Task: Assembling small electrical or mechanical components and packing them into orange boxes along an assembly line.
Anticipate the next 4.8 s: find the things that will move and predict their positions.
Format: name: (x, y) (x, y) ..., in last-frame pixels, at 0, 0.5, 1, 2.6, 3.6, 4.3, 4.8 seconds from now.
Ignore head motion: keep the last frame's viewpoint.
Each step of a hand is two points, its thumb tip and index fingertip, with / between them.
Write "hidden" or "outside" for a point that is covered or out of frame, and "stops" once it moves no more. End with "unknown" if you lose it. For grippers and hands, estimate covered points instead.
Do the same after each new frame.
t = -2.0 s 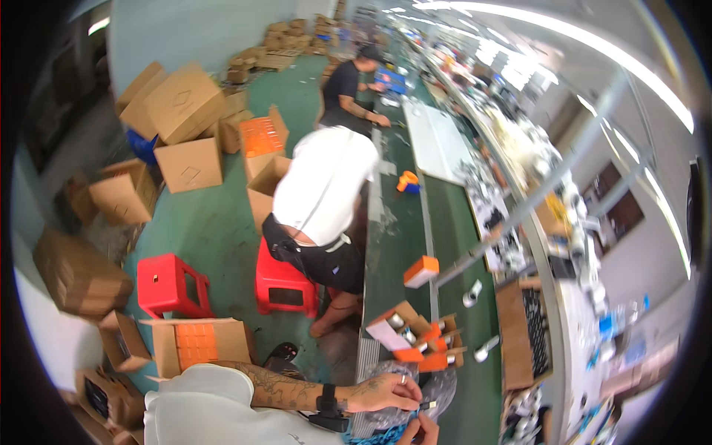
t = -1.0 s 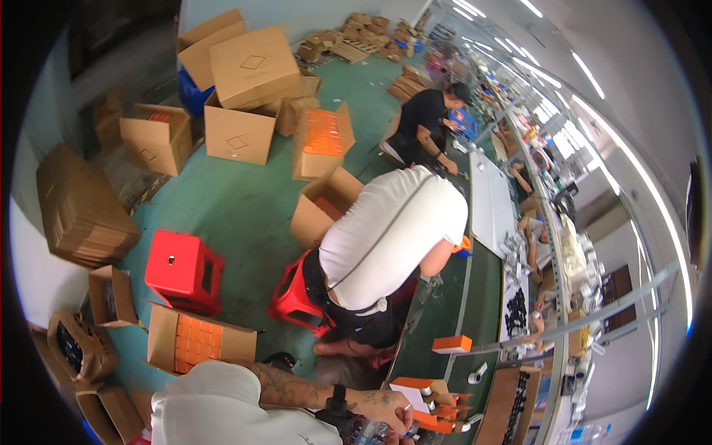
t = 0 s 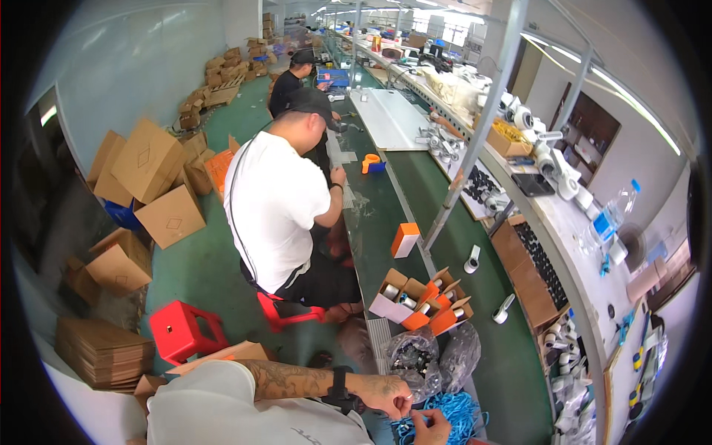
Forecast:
blue lanyard bundled with a short cable: (409, 412) (424, 411) (431, 403) (449, 424) hidden hidden hidden
orange and white product box: outside outside outside outside outside outside (384, 306)
left hand: (405, 420)/(406, 415) (421, 410)/(420, 407) (430, 402)/(431, 398) (441, 423)/(449, 420) (411, 416)/(411, 418) (402, 399)/(399, 396) (381, 306)/(378, 308)
right hand: (421, 420)/(420, 420) (430, 420)/(431, 419) (431, 414)/(436, 412) (447, 434)/(454, 424) outside outside (384, 330)/(387, 323)

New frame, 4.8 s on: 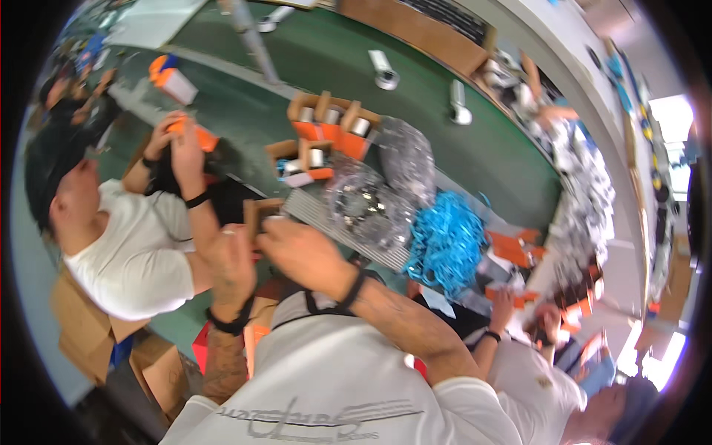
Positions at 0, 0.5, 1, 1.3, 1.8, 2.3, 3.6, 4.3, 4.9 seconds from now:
orange and white product box: (263, 219) (241, 173) (251, 162) (257, 166) stops
blue lanyard: hidden hidden hidden (512, 248) (587, 315) (550, 321) (465, 286) (446, 302) (437, 297)
short black cable: hidden hidden hidden hidden hidden (376, 207) (455, 282) (456, 301) (434, 304)
left hand: (252, 237)/(255, 238) (208, 178)/(208, 178) (220, 155)/(208, 142) (361, 207)/(362, 201) (377, 213)/(378, 202) (382, 214)/(380, 210) (456, 291)/(456, 280) (445, 304)/(447, 300) (434, 299)/(431, 294)
right hand: (280, 258)/(276, 249) (384, 233)/(381, 229) (460, 232)/(461, 234) (526, 254)/(527, 254) (618, 324)/(622, 311) (611, 317)/(612, 312) (470, 301)/(476, 292) (460, 301)/(462, 296) (454, 317)/(452, 309)

